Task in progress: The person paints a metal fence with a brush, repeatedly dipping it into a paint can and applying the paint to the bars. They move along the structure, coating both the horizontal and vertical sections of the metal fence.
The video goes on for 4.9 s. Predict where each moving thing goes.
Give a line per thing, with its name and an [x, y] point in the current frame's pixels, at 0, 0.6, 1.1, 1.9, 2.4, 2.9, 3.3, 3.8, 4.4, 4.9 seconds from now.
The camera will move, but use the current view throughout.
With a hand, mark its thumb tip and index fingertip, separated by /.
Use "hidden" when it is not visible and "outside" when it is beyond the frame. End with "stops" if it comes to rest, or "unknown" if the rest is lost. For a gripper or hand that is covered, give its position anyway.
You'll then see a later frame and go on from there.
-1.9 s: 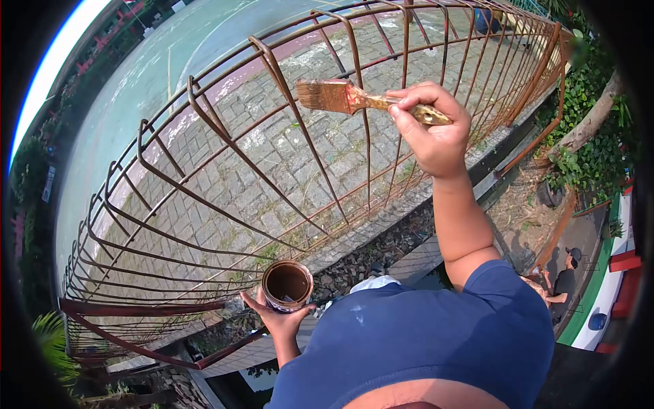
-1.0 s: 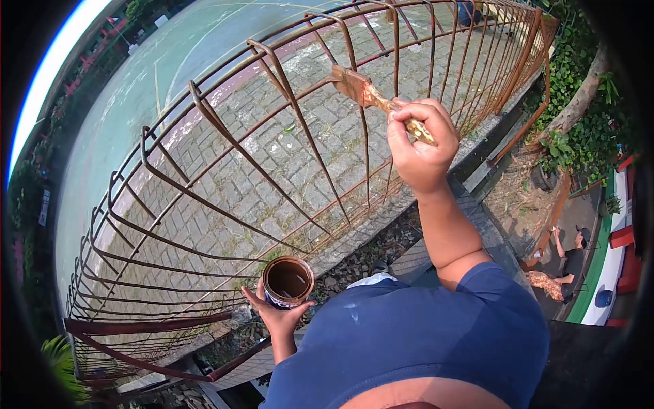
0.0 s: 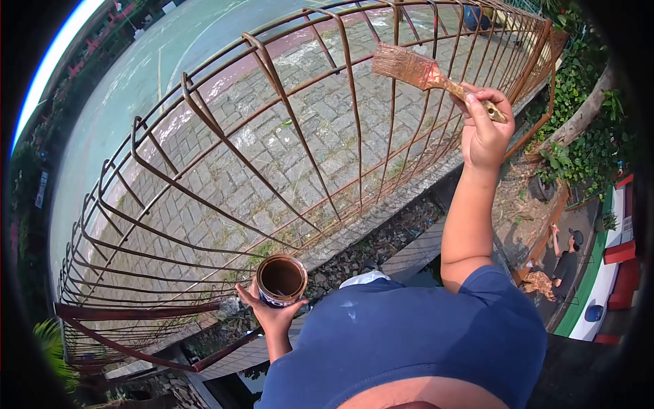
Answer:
wooden-handled paintbrush: [441, 81] [414, 54] [436, 78] [433, 58] [375, 21] [384, 48] [388, 37] outside outside outside
open can of brown paint: [281, 281] [301, 276] [304, 272] [271, 276] [266, 277] [278, 266] [288, 263] [285, 265] [267, 280] [261, 284]
left hand: [307, 301]/[232, 285] [328, 295]/[248, 284] [329, 291]/[252, 277] [295, 296]/[223, 274] [290, 296]/[221, 279] [305, 286]/[231, 268] [313, 282]/[240, 264] [309, 286]/[239, 263] [294, 298]/[221, 280] [287, 303]/[217, 283]
right hand: [470, 95]/[475, 93] [439, 53]/[441, 49] [469, 90]/[478, 87] [460, 78]/[467, 76] [403, 12]/[404, 6] [415, 54]/[414, 50] [423, 59]/[419, 52] outside outside outside

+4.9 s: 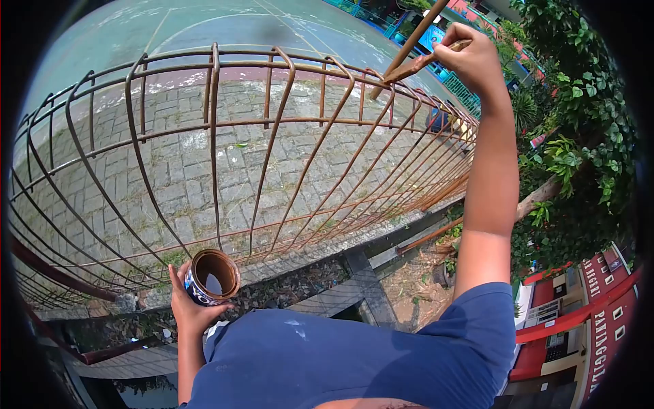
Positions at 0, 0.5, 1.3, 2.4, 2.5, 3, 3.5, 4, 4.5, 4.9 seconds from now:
wooden-handled paintbrush: [424, 61] [429, 76] [440, 73] [442, 78] [447, 81] [463, 70] [462, 81] [452, 132] [411, 120] [414, 117]
open can of brown paint: [212, 278] [212, 282] [238, 280] [241, 278] [241, 276] [232, 276] [234, 276] [231, 281] [235, 283] [220, 282]
left hand: [232, 306]/[163, 262] [235, 309]/[163, 268] [260, 305]/[188, 265] [265, 303]/[194, 266] [263, 302]/[194, 265] [256, 302]/[185, 264] [256, 302]/[187, 261] [253, 306]/[184, 266] [255, 309]/[185, 266] [243, 308]/[172, 266]
right hand: [434, 44]/[445, 47] [442, 69]/[446, 70] [453, 65]/[458, 66] [451, 61]/[460, 64] [456, 59]/[466, 64] [475, 60]/[481, 62] [473, 75]/[479, 78] [460, 137]/[467, 139] [415, 123]/[421, 130] [415, 117]/[423, 130]

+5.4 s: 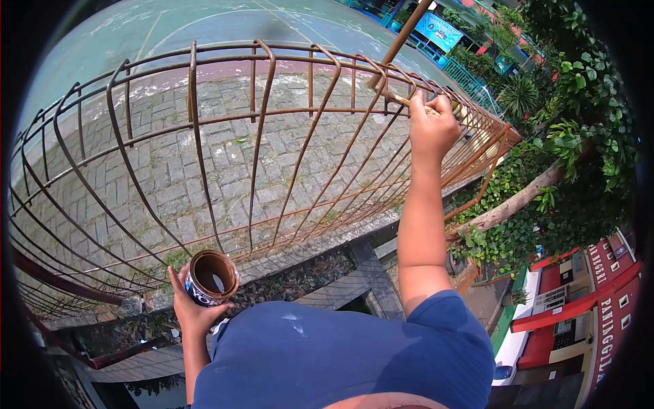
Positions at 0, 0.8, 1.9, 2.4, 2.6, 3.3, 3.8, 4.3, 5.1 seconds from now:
wooden-handled paintbrush: [401, 100] [399, 107] [373, 30] [372, 39] [372, 44] [445, 41] [475, 92] [453, 127] [461, 143]
open can of brown paint: [212, 279] [209, 274] [225, 280] [230, 281] [231, 282] [237, 280] [245, 276] [244, 272] [219, 287]
left hand: [234, 304]/[164, 264] [232, 302]/[167, 258] [253, 300]/[179, 275] [254, 298]/[183, 278] [256, 300]/[184, 279] [265, 299]/[189, 274] [271, 299]/[198, 267] [264, 300]/[198, 251] [239, 315]/[176, 265]
right hand: [417, 93]/[427, 112] [409, 98]/[423, 112] [367, 18]/outside [342, 19]/[332, 8] [355, 19]/[333, 7] [452, 32]/[452, 16] [485, 91]/[499, 88] [451, 142]/[458, 146] [461, 153]/[469, 161]

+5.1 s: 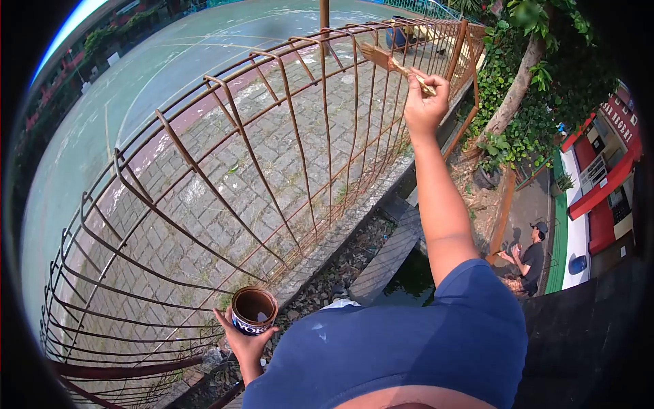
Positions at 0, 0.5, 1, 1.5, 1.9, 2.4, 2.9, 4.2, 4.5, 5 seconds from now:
wooden-handled paintbrush: [399, 67] [401, 248] [424, 271] [433, 259] [449, 286] [447, 218] [446, 199] [418, 130] stops
open can of brown paint: [252, 312] [265, 295] [316, 250] [316, 257] [321, 261] [350, 217] [394, 173] stops
left hand: [279, 328]/[211, 310] [292, 312]/[221, 294] [335, 273]/[269, 238] [328, 284]/[273, 238] [330, 289]/[282, 237] [363, 241]/[311, 202] [409, 193]/[360, 159] stops
right hand: [405, 77]/[417, 81] [403, 244]/[406, 241] [422, 271]/[432, 265] [439, 264]/[445, 265] [457, 278]/[463, 278] [449, 214]/[459, 210] [446, 197]/[449, 193] [421, 135]/[423, 132] [422, 133]/[424, 131] [418, 134]/[419, 132]

